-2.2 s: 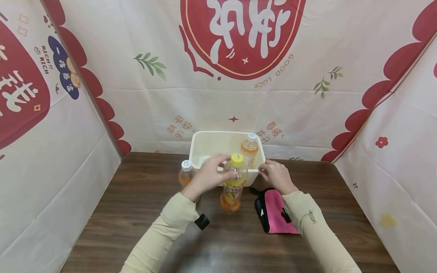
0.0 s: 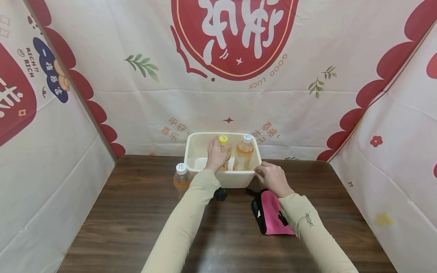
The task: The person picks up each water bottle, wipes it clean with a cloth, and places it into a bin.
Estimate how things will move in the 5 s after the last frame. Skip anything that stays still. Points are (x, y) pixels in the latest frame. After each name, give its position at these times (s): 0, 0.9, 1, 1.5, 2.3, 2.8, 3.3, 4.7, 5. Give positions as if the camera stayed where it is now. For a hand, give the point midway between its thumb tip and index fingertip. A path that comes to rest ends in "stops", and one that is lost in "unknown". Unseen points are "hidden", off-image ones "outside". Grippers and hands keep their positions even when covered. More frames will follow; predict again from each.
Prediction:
left hand: (230, 140) (229, 170) (208, 170) (187, 171) (190, 174) stops
right hand: (262, 172) (261, 172) (261, 172) (260, 172) (261, 174) (267, 204) (273, 215) (276, 211) (278, 210)

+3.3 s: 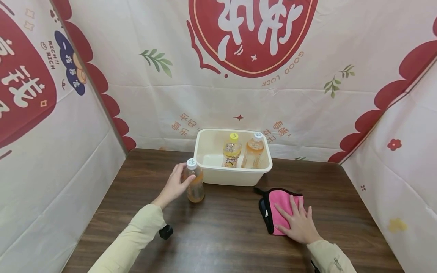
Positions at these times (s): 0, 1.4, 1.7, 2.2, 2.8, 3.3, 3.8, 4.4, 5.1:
white-capped amber drink bottle: (195, 182) (194, 181) (192, 181) (191, 182) (190, 182) (188, 182) (190, 182) (187, 188) (189, 187)
pink cloth with black trim: (281, 211) (282, 206) (282, 205) (285, 194) (215, 171) (202, 176) (204, 197) (204, 185) (204, 198)
right hand: (282, 215) (285, 211) (287, 210) (293, 201) (225, 178) (209, 180) (211, 200) (213, 191) (212, 200)

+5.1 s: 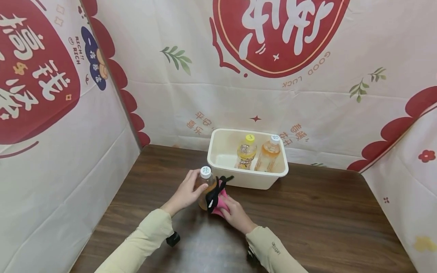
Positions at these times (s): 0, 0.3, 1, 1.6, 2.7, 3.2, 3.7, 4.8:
pink cloth with black trim: (217, 199) (218, 202) (213, 180) (217, 202) (218, 196) (220, 204) (219, 182) (220, 192)
right hand: (225, 201) (225, 205) (224, 186) (224, 207) (224, 202) (228, 210) (228, 188) (227, 199)

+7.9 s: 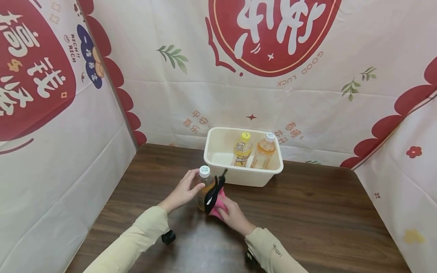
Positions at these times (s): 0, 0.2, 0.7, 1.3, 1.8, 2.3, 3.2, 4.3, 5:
pink cloth with black trim: (215, 198) (216, 204) (222, 194) (215, 184) (217, 204) (215, 183) (217, 204) (217, 204) (214, 181)
right hand: (220, 203) (220, 209) (228, 202) (224, 191) (224, 210) (224, 189) (223, 211) (222, 210) (224, 187)

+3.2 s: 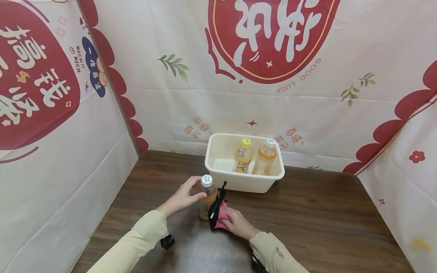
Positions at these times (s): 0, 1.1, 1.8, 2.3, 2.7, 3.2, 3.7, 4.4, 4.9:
pink cloth with black trim: (218, 210) (218, 210) (215, 187) (218, 210) (218, 213) (218, 190) (220, 196) (221, 199) (220, 192)
right hand: (224, 218) (223, 216) (225, 193) (224, 215) (224, 219) (227, 196) (226, 206) (228, 207) (227, 201)

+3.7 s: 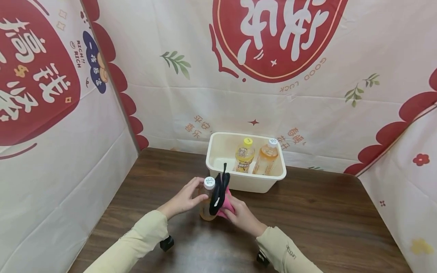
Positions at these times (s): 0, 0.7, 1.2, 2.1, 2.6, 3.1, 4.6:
pink cloth with black trim: (221, 196) (222, 199) (221, 191) (221, 188) (220, 207) (220, 204) (278, 213)
right hand: (226, 206) (229, 207) (228, 201) (228, 198) (227, 214) (227, 209) (285, 220)

